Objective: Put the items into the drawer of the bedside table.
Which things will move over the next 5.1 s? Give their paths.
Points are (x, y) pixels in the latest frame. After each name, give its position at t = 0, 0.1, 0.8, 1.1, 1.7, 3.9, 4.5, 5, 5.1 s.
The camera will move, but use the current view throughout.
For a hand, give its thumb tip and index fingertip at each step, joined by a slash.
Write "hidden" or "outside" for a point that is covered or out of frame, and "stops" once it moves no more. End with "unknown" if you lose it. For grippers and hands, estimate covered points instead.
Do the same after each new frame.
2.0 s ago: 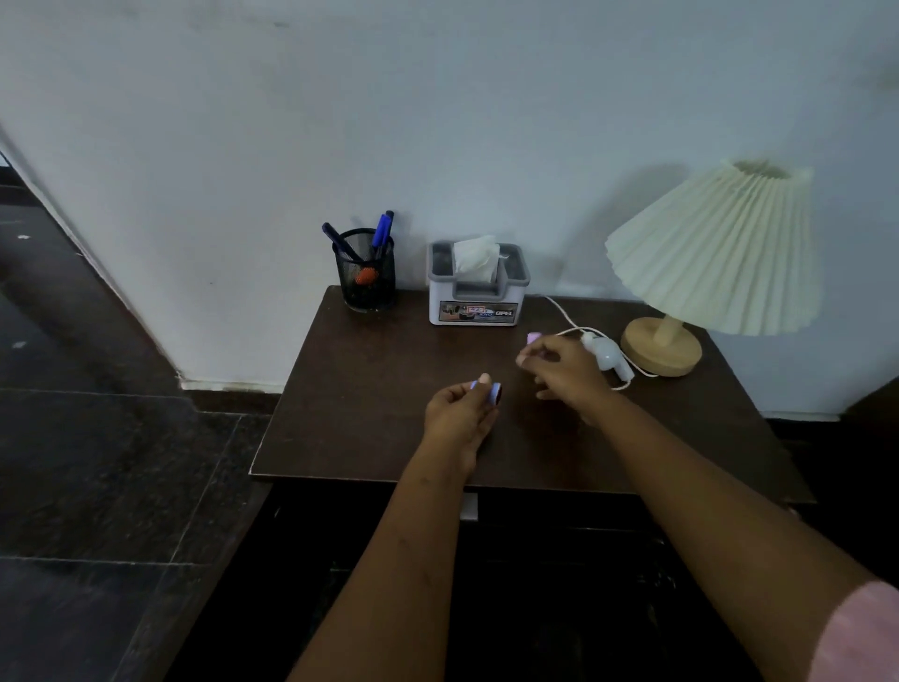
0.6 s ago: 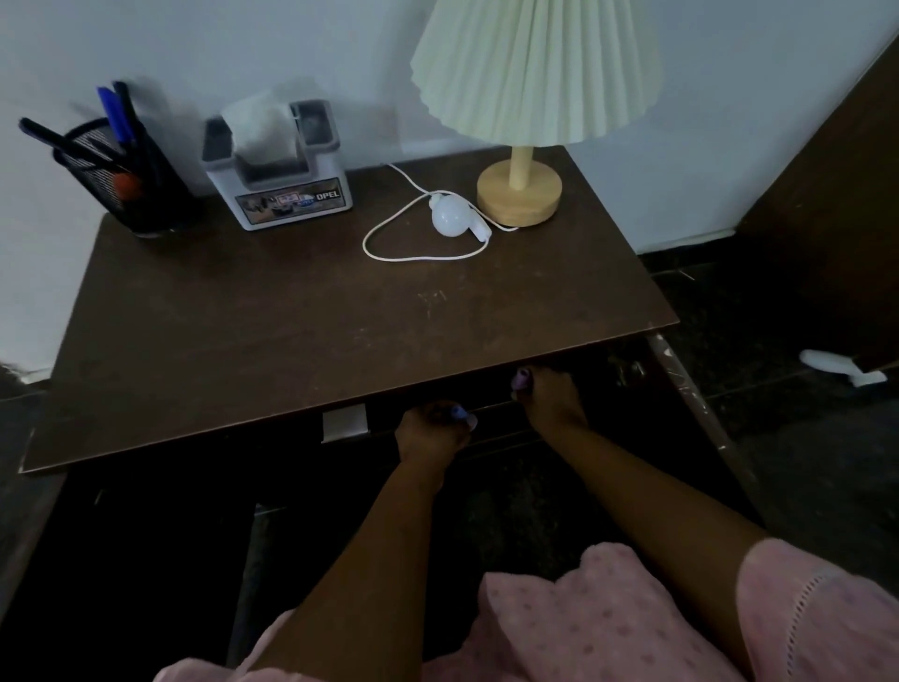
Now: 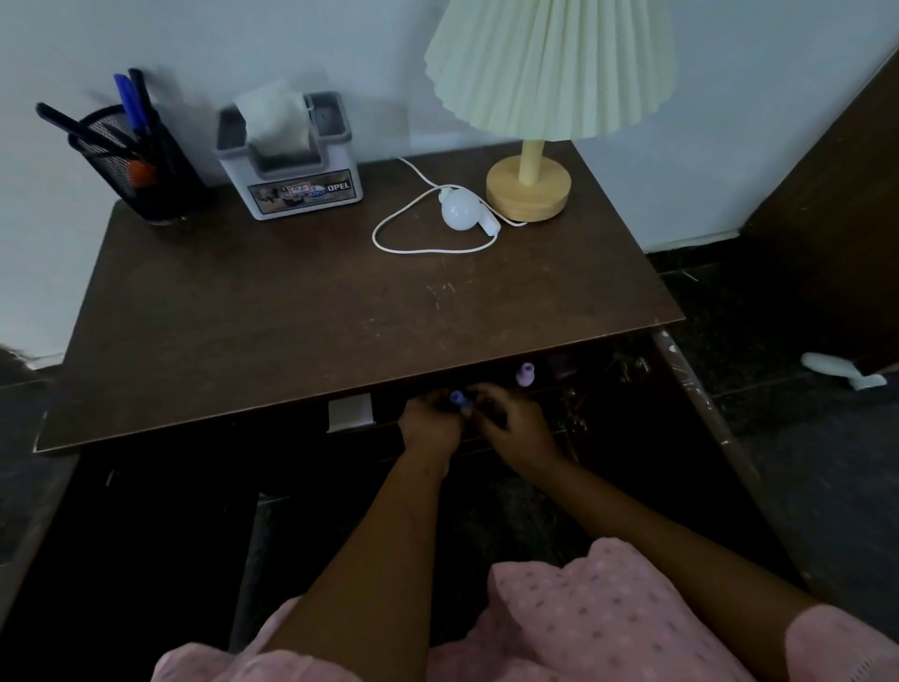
small blue bottle: (461, 402) (465, 399) (499, 378) stops
white light bulb: (459, 208) (459, 208) (459, 208) (459, 208) (459, 208) (431, 388) stops
left hand: (456, 404)/(455, 399) (461, 409)/(456, 400) (478, 436)/(476, 417) (479, 431)/(479, 416) (405, 281)/(414, 270) unknown
right hand: (464, 408)/(464, 392) (467, 408)/(466, 396) (505, 374)/(506, 376) (505, 382)/(512, 374) (477, 296)/(475, 298) (440, 378)/(447, 368) unknown

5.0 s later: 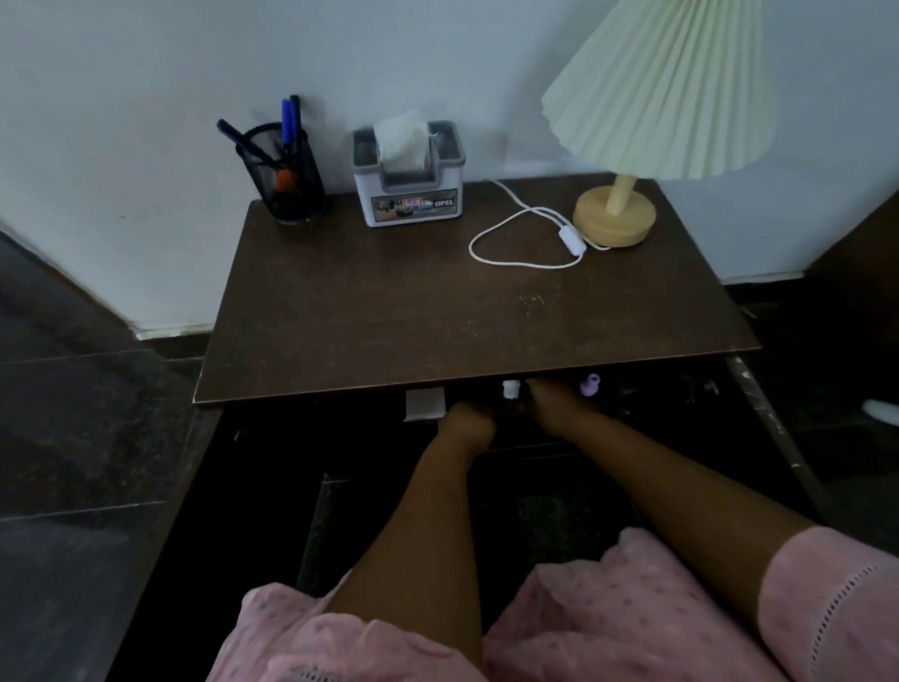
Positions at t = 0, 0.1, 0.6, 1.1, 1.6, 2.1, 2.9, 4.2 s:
brown wooden cabinet door: (742, 433) (742, 433) (757, 498) (706, 487) (655, 435) (628, 408) (607, 416) (607, 416)
brown wooden cabinet door: (176, 527) (176, 527) (176, 527) (176, 527) (176, 527) (176, 527) (176, 527) (330, 473)
left hand: (484, 425)/(489, 419) (502, 426)/(505, 424) (645, 545)/(641, 525) (712, 562)/(689, 521) (548, 446)/(540, 444) (526, 420)/(518, 411) (334, 479)/(331, 448) (439, 452)/(442, 454)
right hand: (517, 400)/(513, 386) (530, 421)/(515, 380) (811, 511)/(848, 461) (708, 539)/(706, 552) (570, 438)/(556, 458) (513, 408)/(528, 409) (421, 467)/(454, 407) (469, 455)/(459, 464)

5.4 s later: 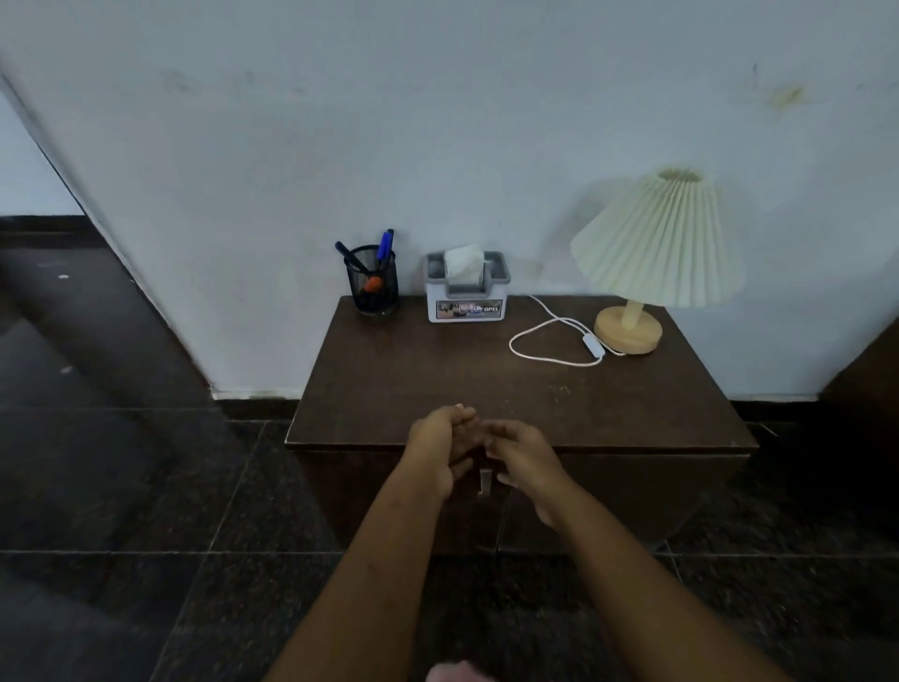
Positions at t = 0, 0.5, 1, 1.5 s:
grey and white tissue box: (466, 288) (469, 282) (469, 267) (487, 259)
left hand: (466, 413)/(479, 412) (426, 277)/(436, 278) (451, 245)/(445, 274) (445, 252)/(440, 275)
right hand: (487, 439)/(472, 429) (491, 307)/(506, 286) (504, 279)/(495, 276) (529, 279)/(544, 279)

